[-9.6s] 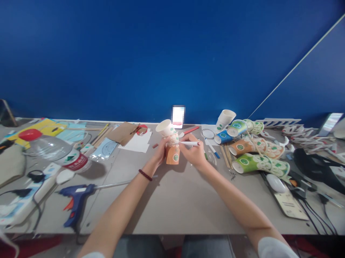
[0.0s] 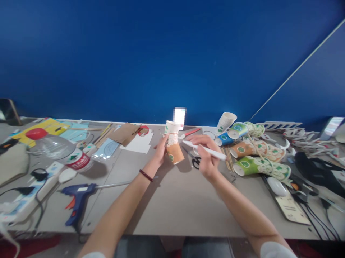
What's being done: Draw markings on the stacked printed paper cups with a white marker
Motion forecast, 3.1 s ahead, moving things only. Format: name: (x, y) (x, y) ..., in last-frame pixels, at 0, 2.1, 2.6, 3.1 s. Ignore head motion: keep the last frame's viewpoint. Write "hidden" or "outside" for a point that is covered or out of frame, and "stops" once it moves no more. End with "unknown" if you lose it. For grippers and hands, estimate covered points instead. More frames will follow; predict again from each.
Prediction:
white marker pen: (205, 150) hidden hidden (197, 135)

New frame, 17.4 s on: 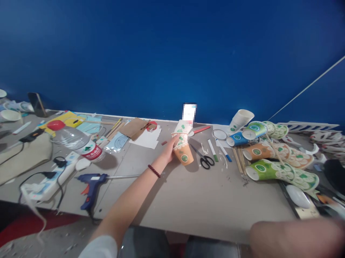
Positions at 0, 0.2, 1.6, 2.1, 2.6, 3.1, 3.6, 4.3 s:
white marker pen: hidden (261, 158) (193, 142) (193, 142) (196, 141) stops

